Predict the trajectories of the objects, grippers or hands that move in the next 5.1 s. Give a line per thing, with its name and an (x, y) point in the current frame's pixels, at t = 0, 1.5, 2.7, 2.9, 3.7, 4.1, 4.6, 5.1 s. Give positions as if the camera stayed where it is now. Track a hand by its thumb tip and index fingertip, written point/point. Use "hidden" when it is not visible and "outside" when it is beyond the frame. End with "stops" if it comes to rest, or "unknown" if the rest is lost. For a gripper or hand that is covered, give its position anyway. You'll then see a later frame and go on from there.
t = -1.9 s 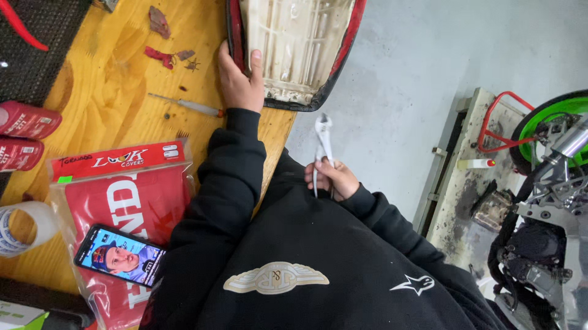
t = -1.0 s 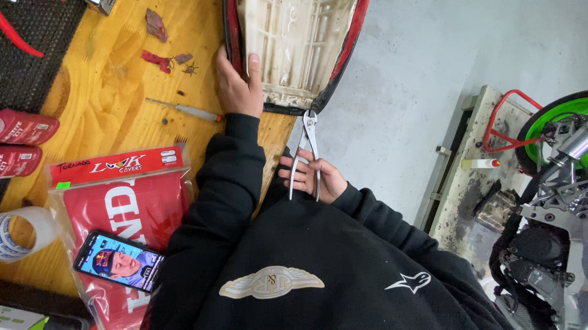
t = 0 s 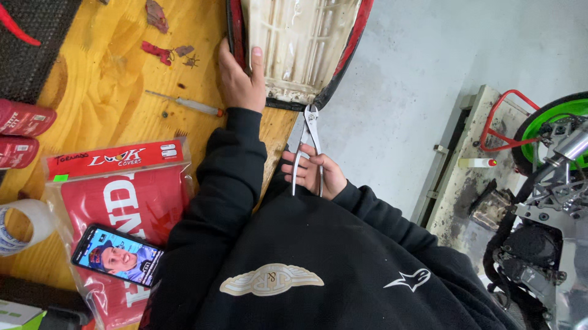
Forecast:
silver slip-joint pliers: (310, 139) (313, 135) (327, 140) (326, 135) (331, 135) (317, 146) (328, 145) (320, 139)
right hand: (310, 160)/(300, 148) (311, 149)/(317, 149) (337, 140)/(322, 154) (337, 138)/(322, 150) (327, 138)/(329, 146) (323, 153)/(324, 151) (330, 152)/(334, 158) (331, 142)/(319, 154)

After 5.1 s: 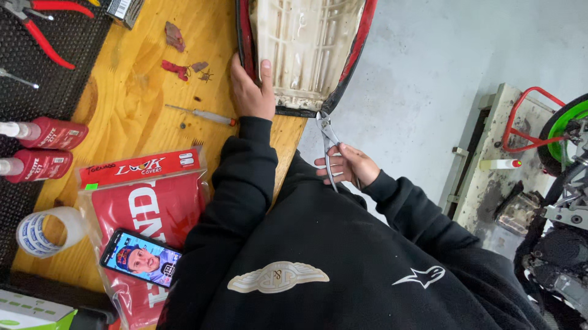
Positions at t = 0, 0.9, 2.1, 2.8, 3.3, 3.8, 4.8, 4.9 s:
silver slip-joint pliers: (330, 142) (331, 140) (329, 145) (326, 139) (326, 142) (335, 134) (329, 120) (325, 119)
motorcycle seat with white base and red-black cover: (303, 48) (300, 51) (296, 46) (301, 50) (302, 51) (298, 44) (286, 37) (280, 37)
left hand: (264, 63)/(237, 52) (327, 118)/(321, 92) (329, 123)/(320, 93) (325, 121)/(320, 91) (324, 122)/(320, 92) (324, 113)/(317, 91) (239, 60)/(234, 46) (232, 58)/(226, 44)
right hand: (341, 144)/(330, 156) (344, 145)/(323, 148) (333, 152)/(321, 167) (332, 149)/(320, 165) (329, 150)/(320, 167) (339, 145)/(328, 157) (339, 125)/(335, 145) (331, 124)/(336, 143)

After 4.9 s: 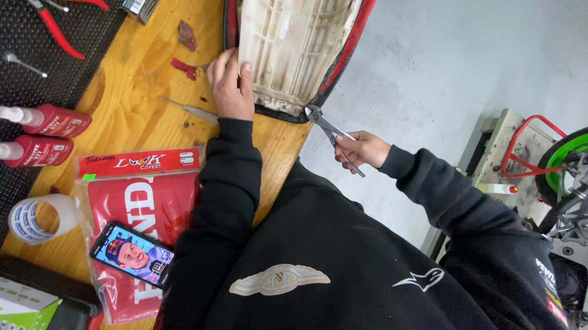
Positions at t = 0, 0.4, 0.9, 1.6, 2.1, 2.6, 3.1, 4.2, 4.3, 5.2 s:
silver slip-joint pliers: (331, 132) (325, 131) (325, 131) (330, 124) (322, 136) (300, 143) (298, 163) (318, 157) (321, 159) (266, 183)
motorcycle seat with white base and red-black cover: (294, 48) (295, 48) (292, 45) (292, 44) (293, 40) (293, 39) (293, 39) (306, 18) (309, 16) (265, 52)
left hand: (245, 64)/(240, 50) (243, 64)/(239, 50) (243, 64)/(238, 49) (242, 63)/(238, 48) (243, 63)/(237, 48) (276, 94)/(268, 86) (278, 136)/(279, 128) (330, 86)/(315, 77) (328, 84)/(317, 84) (211, 107)/(200, 103)
right hand: (336, 138)/(339, 156) (329, 141)/(335, 156) (330, 141)/(336, 157) (332, 132)/(337, 134) (333, 147)/(334, 139) (303, 157)/(306, 168) (301, 169)/(297, 180) (321, 171)/(313, 178) (323, 172)/(315, 179) (287, 188)/(285, 182)

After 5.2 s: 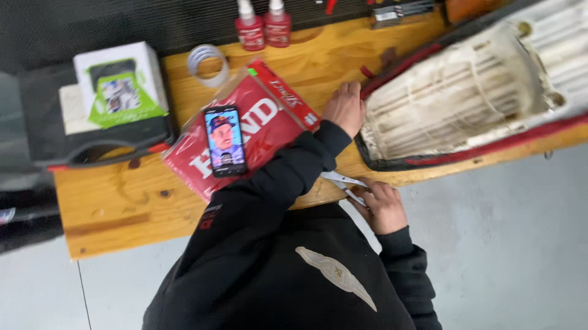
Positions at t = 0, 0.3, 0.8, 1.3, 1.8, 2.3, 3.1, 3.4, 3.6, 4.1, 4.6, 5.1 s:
silver slip-joint pliers: (343, 182) (343, 176) (331, 170) (326, 173) (330, 167) stops
small screwdriver with clear handle and orange cap: (343, 100) (343, 100) (343, 100) (343, 100) (343, 100) (343, 100) (343, 100) (336, 102) (341, 85) (455, 185) (457, 187) (461, 175)
motorcycle seat with white base and red-black cover: (492, 92) (492, 92) (492, 92) (492, 92) (492, 92) (492, 92) (492, 92) (492, 92) (492, 92) (492, 92) (492, 92) (496, 73)
left hand: (362, 104)/(359, 95) (350, 106)/(343, 96) (282, 119)/(257, 101) (318, 152)/(314, 140) (342, 164)/(336, 159) (342, 126)/(341, 118) (310, 120)/(306, 116) (329, 111)/(323, 104) (335, 104)/(330, 100) (410, 184)/(404, 165) (252, 119)/(228, 113) (403, 134)/(399, 103)
right hand: (352, 199)/(356, 194) (345, 191)/(350, 182) (342, 191)/(347, 183) (333, 187)/(335, 179) (343, 200)/(343, 194) (411, 231)/(404, 228) (436, 235)/(431, 233) (427, 223)/(421, 221) (425, 214)/(418, 211) (442, 182)/(430, 177) (457, 196)/(453, 188) (467, 183)/(461, 172)

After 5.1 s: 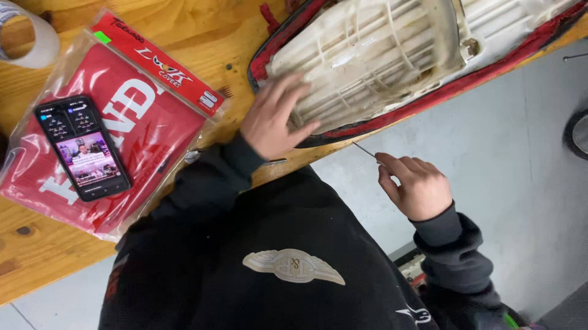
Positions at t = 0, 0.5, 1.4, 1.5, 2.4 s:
small screwdriver with clear handle and orange cap: (378, 160) (388, 151) (399, 158) (401, 169) (354, 184)
motorcycle seat with white base and red-black cover: (404, 55) (409, 55) (381, 75) (379, 78) (353, 81)
left hand: (315, 122)/(306, 85) (340, 101)/(323, 73) (369, 130)/(374, 117) (374, 135)/(379, 122) (414, 127)/(441, 105)
right hand: (383, 168)/(378, 157) (394, 164)/(385, 150) (398, 170)/(395, 155) (396, 177)/(398, 164) (349, 189)/(343, 177)

